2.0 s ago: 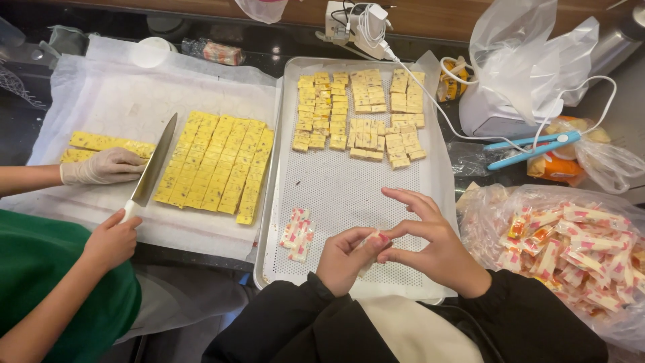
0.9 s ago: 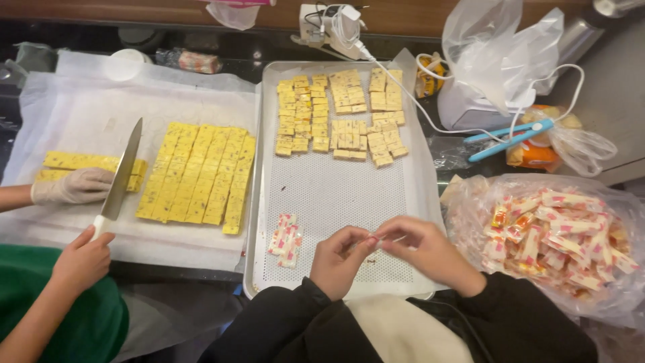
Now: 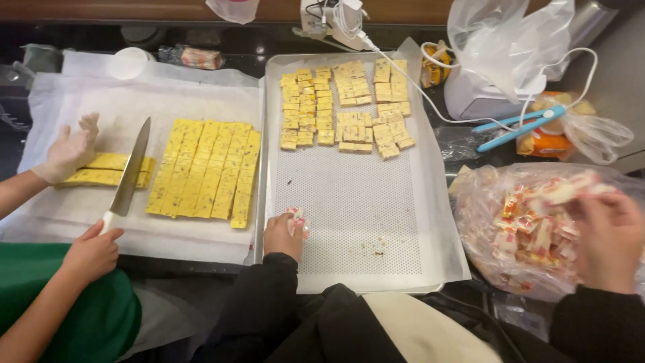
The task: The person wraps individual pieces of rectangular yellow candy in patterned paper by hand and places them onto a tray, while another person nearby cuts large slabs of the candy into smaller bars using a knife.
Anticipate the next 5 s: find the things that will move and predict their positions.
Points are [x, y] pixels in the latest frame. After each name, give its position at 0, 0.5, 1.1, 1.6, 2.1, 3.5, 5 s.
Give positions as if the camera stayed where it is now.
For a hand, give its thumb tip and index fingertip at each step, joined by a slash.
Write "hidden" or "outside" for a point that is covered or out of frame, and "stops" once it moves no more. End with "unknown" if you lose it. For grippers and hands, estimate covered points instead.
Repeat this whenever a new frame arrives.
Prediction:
pink-patterned candy wrapper: hidden [288, 222] [357, 212] [368, 226] [366, 225] [352, 220] [370, 231]
rectangular yellow candy piece: [389, 154] [389, 154] [389, 154] [389, 154] [389, 154] [395, 173] [382, 222]
left hand: [300, 223]/[295, 215] [286, 226]/[283, 229] [359, 220]/[351, 215] [365, 233]/[363, 227] [362, 231]/[358, 224] [355, 230]/[346, 233] [371, 239]/[356, 242]
right hand: [572, 204]/[575, 199] [541, 193]/[542, 191] [374, 215]/[365, 191] [383, 232]/[377, 229] [372, 242]/[367, 241] [401, 180]/[397, 168] [393, 231]/[385, 215]

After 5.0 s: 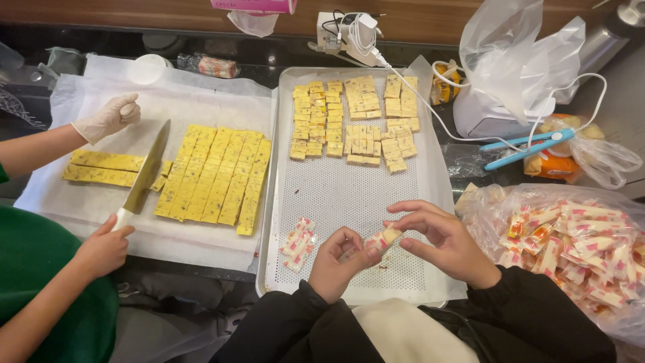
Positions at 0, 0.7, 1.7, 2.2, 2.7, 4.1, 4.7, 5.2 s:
pink-patterned candy wrapper: [376, 244] [366, 245] [403, 243] [636, 234] hidden hidden hidden hidden
rectangular yellow candy piece: [388, 236] [367, 243] [408, 243] [637, 233] hidden hidden hidden hidden
pink-patterned candy wrapper: hidden hidden hidden hidden [294, 234] [373, 241] [354, 234] [353, 237]
rectangular yellow candy piece: [397, 167] [397, 167] [397, 167] [397, 167] [397, 167] [397, 167] [397, 164] [401, 183]
left hand: [376, 252]/[362, 254] [372, 247]/[349, 253] [405, 242]/[400, 240] [318, 233]/[313, 223] [293, 243]/[287, 237] [372, 246]/[365, 241] [356, 239]/[349, 242] [355, 242]/[348, 244]
right hand: [399, 246]/[391, 229] [377, 262]/[376, 248] [392, 265]/[389, 256] [612, 243]/[616, 240] [603, 237]/[619, 228] [373, 258]/[373, 259] [388, 168]/[399, 159] [392, 185]/[407, 160]

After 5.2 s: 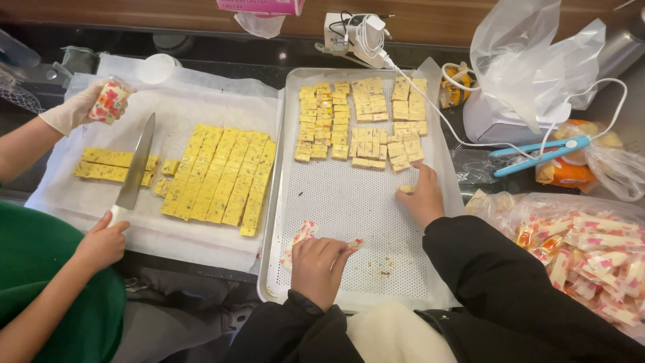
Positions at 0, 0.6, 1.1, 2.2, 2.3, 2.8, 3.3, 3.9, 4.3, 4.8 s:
pink-patterned candy wrapper: [353, 246] [363, 245] [370, 249] [372, 254] [371, 255] [374, 256] [374, 258] [364, 254] [369, 256] [371, 260]
rectangular yellow candy piece: [406, 190] [398, 219] [395, 233] [391, 241] [391, 241] [389, 245] [387, 249] [373, 240] [372, 251] [371, 259]
left hand: [355, 252]/[348, 254] [366, 255]/[355, 256] [370, 261]/[365, 259] [366, 258]/[364, 255] [365, 259]/[364, 256] [365, 262]/[364, 258] [374, 259]/[368, 253] [371, 252]/[352, 247] [375, 256]/[350, 253] [380, 265]/[344, 267]
right hand: [397, 191]/[413, 166] [401, 226]/[391, 212] [401, 239]/[391, 225] [395, 249]/[383, 238] [395, 249]/[384, 238] [394, 249]/[384, 240] [392, 257]/[381, 247] [381, 260]/[380, 234] [380, 271]/[377, 250] [385, 279]/[378, 263]

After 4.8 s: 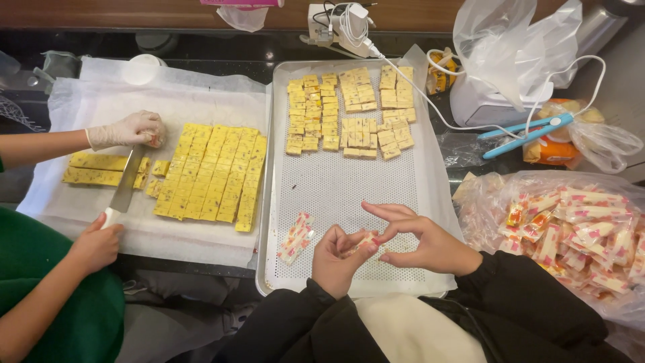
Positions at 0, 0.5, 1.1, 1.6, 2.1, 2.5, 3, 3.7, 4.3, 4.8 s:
pink-patterned candy wrapper: [367, 244] [382, 244] [402, 238] [604, 211] hidden hidden hidden hidden hidden hidden
rectangular yellow candy piece: [367, 243] [382, 244] [402, 238] [604, 211] hidden hidden hidden hidden hidden hidden
pink-patterned candy wrapper: hidden hidden hidden hidden [299, 230] [307, 227] [356, 226] [371, 230] [342, 233] [332, 240]
rectangular yellow candy piece: [406, 144] [406, 144] [406, 144] [406, 144] [406, 144] [406, 144] [406, 144] [406, 144] [405, 141] [400, 130]
left hand: [377, 248]/[341, 253] [392, 249]/[357, 255] [402, 239]/[371, 245] [324, 227]/[317, 217] [289, 235]/[289, 233] [299, 229]/[297, 229] [355, 228]/[337, 232] [366, 237]/[360, 234] [344, 243]/[334, 249] [333, 250]/[327, 254]
right hand: [382, 260]/[374, 246] [393, 257]/[384, 247] [387, 258]/[379, 250] [584, 224]/[582, 226] [607, 215]/[620, 202] [421, 218]/[411, 201] [374, 235]/[365, 222] [372, 244]/[362, 245] [399, 136]/[410, 115] [395, 134]/[402, 126]

